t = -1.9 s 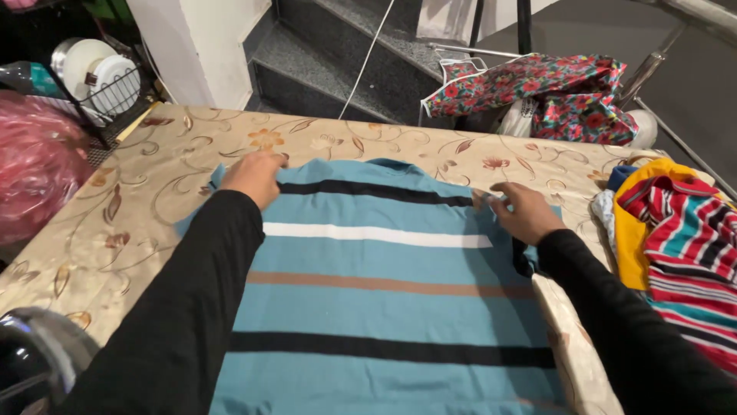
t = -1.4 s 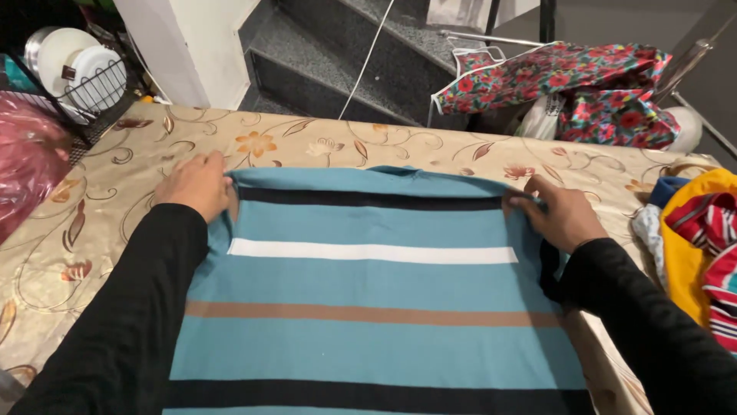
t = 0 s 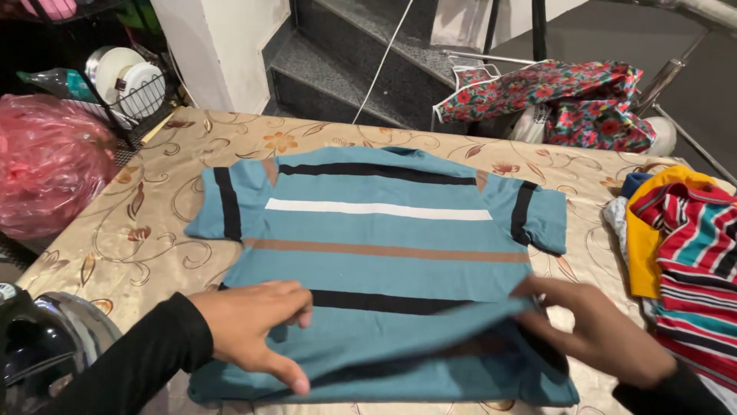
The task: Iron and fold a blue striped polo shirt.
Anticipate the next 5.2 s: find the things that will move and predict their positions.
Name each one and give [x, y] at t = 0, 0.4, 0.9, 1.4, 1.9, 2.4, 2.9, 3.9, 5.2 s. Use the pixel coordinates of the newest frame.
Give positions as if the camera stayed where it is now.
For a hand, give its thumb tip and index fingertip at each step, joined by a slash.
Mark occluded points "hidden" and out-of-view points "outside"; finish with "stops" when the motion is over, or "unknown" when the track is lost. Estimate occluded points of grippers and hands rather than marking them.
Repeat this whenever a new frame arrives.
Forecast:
blue striped polo shirt: [382, 271] [382, 269] [382, 271] [380, 263] [382, 265] [387, 275] [383, 278] [382, 267] [383, 236]
left hand: [291, 394]/[290, 329] [313, 391]/[302, 341] [300, 331]/[294, 318] [301, 311]/[300, 270] [263, 375]/[274, 325] [280, 290]/[282, 280] [259, 262]/[228, 225] [208, 247]/[210, 250] [267, 201]/[240, 192]
right hand: [521, 319]/[513, 308] [503, 276]/[510, 268] [517, 300]/[533, 285] [524, 305]/[512, 280] [521, 378]/[514, 344] [514, 299]/[507, 285] [526, 296]/[554, 282] [587, 297]/[582, 305] [511, 235]/[534, 228]

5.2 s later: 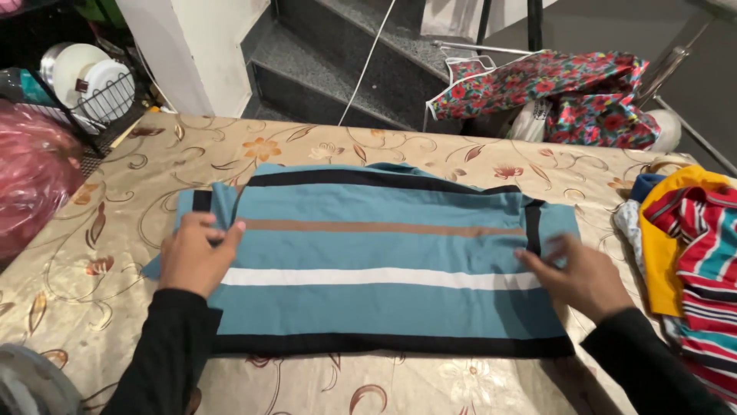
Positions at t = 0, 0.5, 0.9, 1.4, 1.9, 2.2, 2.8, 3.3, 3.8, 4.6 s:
blue striped polo shirt: [378, 259] [382, 272] [391, 316] [386, 310] [391, 298] [387, 310] [384, 309] [379, 326] [375, 343] [402, 345]
left hand: [241, 224]/[208, 214] [220, 326]/[186, 318] [261, 235]/[256, 231] [281, 232]/[269, 210] [260, 198]/[249, 180] [312, 236]/[297, 202] [194, 262]/[163, 260] [168, 261]/[110, 247] [209, 260]/[237, 246] [235, 301]/[217, 318]
right hand: [523, 254]/[547, 243] [545, 337]/[567, 308] [529, 268]/[552, 273] [510, 226]/[520, 229] [524, 198]/[546, 190] [461, 240]/[489, 203] [363, 303]/[382, 252] [172, 352]/[189, 286] [207, 309]/[226, 297] [304, 400]/[316, 330]

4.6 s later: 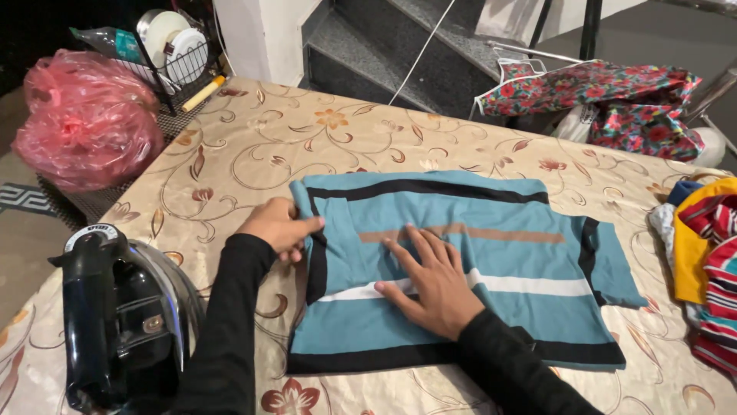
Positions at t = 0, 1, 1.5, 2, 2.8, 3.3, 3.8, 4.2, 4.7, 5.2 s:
blue striped polo shirt: [449, 271] [487, 264] [484, 266] [476, 270] [478, 263] [474, 261] [463, 267] [442, 267] [455, 266] [443, 267]
left hand: [321, 224]/[303, 236] [478, 189]/[448, 185] [394, 203]/[357, 190] [409, 204]/[437, 194] [434, 190]/[432, 185] [458, 212]/[459, 183] [531, 229]/[545, 216] [580, 251]/[607, 248] [502, 207]/[499, 206] [533, 221]/[537, 224]
right hand: [379, 291]/[390, 244] [483, 273]/[476, 275] [458, 252]/[481, 230] [437, 246]/[450, 231] [445, 229]/[440, 228] [440, 253]/[463, 214] [576, 269]/[611, 260] [581, 280]/[605, 278] [525, 270]/[537, 256] [537, 276]/[557, 267]

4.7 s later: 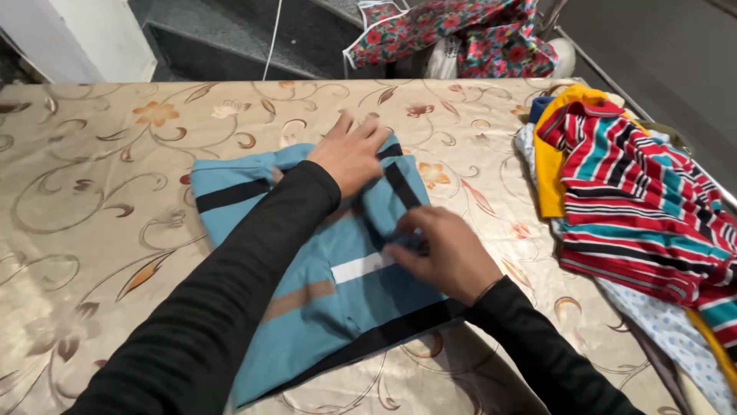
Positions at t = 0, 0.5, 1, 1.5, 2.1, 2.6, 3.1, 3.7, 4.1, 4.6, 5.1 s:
blue striped polo shirt: [328, 259] [327, 258] [304, 268] [300, 280] [290, 288] [288, 258] [282, 243] [265, 261] [265, 261] [270, 261] [262, 236]
left hand: [372, 176]/[369, 175] [412, 181]/[418, 183] [284, 184]/[299, 182] [242, 292]/[284, 250] [233, 412]/[258, 381] [197, 233]/[200, 250] [196, 221]/[176, 229] [267, 259]/[251, 214] [273, 260]/[251, 215] [330, 309]/[327, 243] [312, 261]/[316, 222]
right hand: [395, 247]/[405, 227] [420, 244]/[440, 227] [311, 308]/[314, 277] [383, 326]/[346, 295] [391, 367]/[361, 336] [312, 194]/[316, 195] [307, 202]/[330, 186] [280, 275]/[289, 208] [294, 269]/[297, 210] [385, 255]/[394, 259] [364, 278]/[354, 308]

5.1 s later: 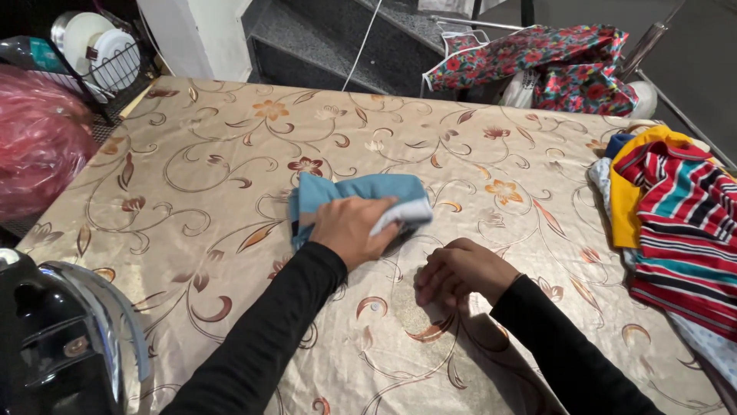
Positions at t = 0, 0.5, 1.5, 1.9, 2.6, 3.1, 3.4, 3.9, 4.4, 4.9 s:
blue striped polo shirt: [359, 210] [380, 204] [379, 226] [383, 230] [385, 228] [384, 231] [381, 231] [300, 157] [191, 137] [193, 139]
left hand: [398, 236]/[405, 205] [341, 191]/[364, 192] [344, 228]/[312, 210] [338, 212]/[312, 182] [353, 183]/[343, 186] [343, 192]/[305, 184] [333, 214]/[309, 217] [244, 135]/[233, 133] [151, 133]/[142, 128] [150, 143]/[144, 135]
right hand: [438, 259]/[426, 283] [412, 230]/[390, 273] [416, 210]/[443, 186] [425, 199]/[452, 177] [438, 187]/[444, 199] [454, 186]/[463, 214] [423, 215]/[425, 232] [329, 146]/[330, 152] [222, 123]/[233, 122] [221, 126]/[245, 120]

